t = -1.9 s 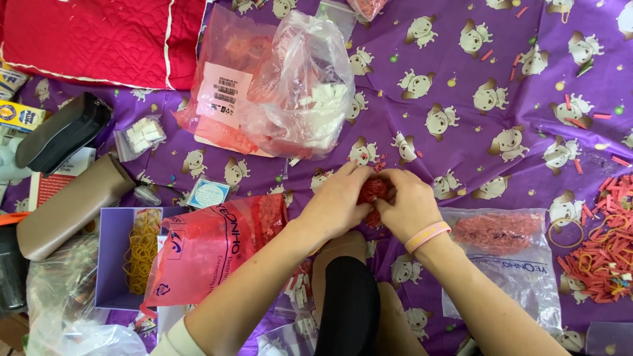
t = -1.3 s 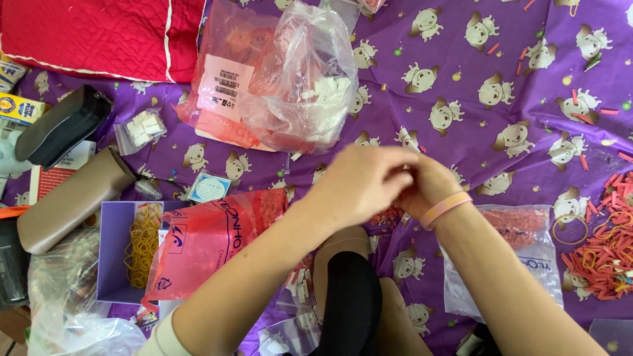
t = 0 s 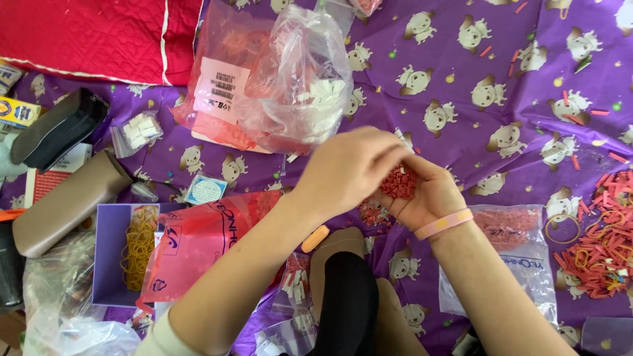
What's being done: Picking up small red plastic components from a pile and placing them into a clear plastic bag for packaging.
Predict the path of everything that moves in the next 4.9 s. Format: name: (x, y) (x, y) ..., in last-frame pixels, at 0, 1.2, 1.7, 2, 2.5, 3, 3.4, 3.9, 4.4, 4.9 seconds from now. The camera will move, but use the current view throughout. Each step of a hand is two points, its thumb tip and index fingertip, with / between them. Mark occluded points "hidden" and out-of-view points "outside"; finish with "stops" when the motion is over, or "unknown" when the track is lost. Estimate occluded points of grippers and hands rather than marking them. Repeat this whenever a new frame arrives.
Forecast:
handful of small red plastic components: (398, 183) (398, 177) (392, 185) (388, 187) (388, 195) (382, 188) (368, 187) (363, 188) (368, 195) (378, 195)
left hand: (400, 149)/(400, 160) (406, 245)/(412, 198) (381, 210)/(364, 150) (381, 200)/(369, 151) (371, 164)/(372, 152) (327, 172)/(334, 154) (132, 259)/(143, 239) (135, 273)/(151, 258) (381, 276)/(387, 213) (394, 278)/(398, 215)
right hand: (414, 153)/(394, 155) (420, 144)/(367, 131) (415, 158)/(372, 139) (408, 159)/(364, 142) (404, 161)/(376, 153) (409, 159)/(366, 139) (390, 159)/(350, 144) (386, 162)/(351, 145) (395, 167)/(367, 164) (399, 165)/(352, 142)

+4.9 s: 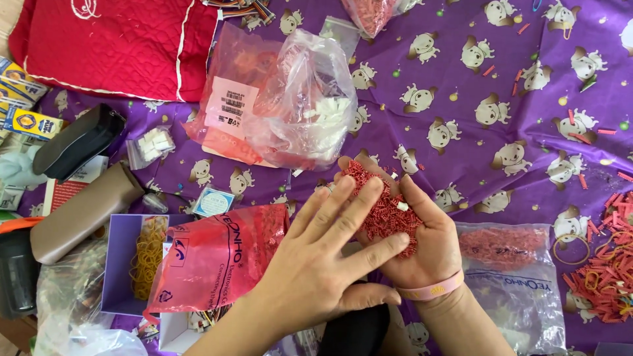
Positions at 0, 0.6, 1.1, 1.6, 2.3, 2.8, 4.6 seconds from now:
handful of small red plastic components: (386, 213) (385, 219) (383, 219) (391, 220) outside outside hidden
clear plastic bag with blue lettering and red components: (509, 279) (509, 279) (509, 279) (509, 279) (509, 279) (523, 283) (463, 331)
left hand: (400, 297)/(406, 234) (386, 271)/(373, 214) (403, 277)/(387, 224) (352, 229)/(355, 216) (505, 311)/(499, 287) (541, 324)/(542, 322) (326, 205)/(332, 184)
right hand: (407, 184)/(361, 160) (410, 182)/(363, 165) (410, 183)/(362, 171) (419, 187)/(368, 165) outside/(590, 354) outside (447, 274)/(415, 261)

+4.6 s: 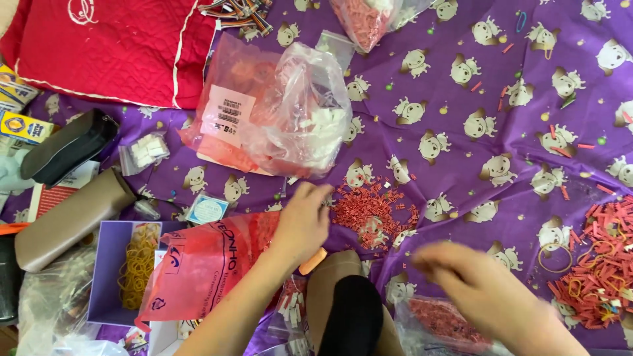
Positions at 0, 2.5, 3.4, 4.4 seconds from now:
left hand: (325, 209)/(331, 189) (413, 233)/(405, 232) (389, 252)/(393, 240) (365, 241)/(355, 175)
right hand: (444, 277)/(413, 264) outside (428, 187)/(417, 177) (411, 228)/(411, 191)

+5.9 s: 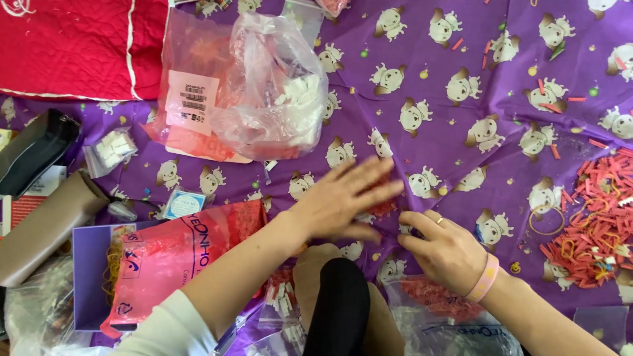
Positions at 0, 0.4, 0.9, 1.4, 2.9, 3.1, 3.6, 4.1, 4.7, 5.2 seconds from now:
pile of small red plastic components: (379, 201) (382, 198) (389, 200) (347, 196) (357, 204) (357, 204) (360, 188) (355, 192) (355, 193) (364, 199)
left hand: (377, 246)/(402, 185) (389, 231)/(398, 169) (398, 225)/(407, 172) (343, 236)/(338, 165) (354, 190)/(357, 198) (365, 192)/(369, 199) (348, 218)/(344, 162) (350, 212)/(349, 167) (359, 214)/(340, 161) (367, 232)/(370, 180)
right hand: (411, 245)/(401, 239) (419, 245)/(407, 241) (412, 169)/(403, 162) (387, 200)/(383, 182) (369, 199)/(362, 190) (374, 201)/(371, 191) (480, 184)/(487, 173) (381, 190)/(371, 172) (408, 176)/(415, 158) (409, 174)/(407, 170)

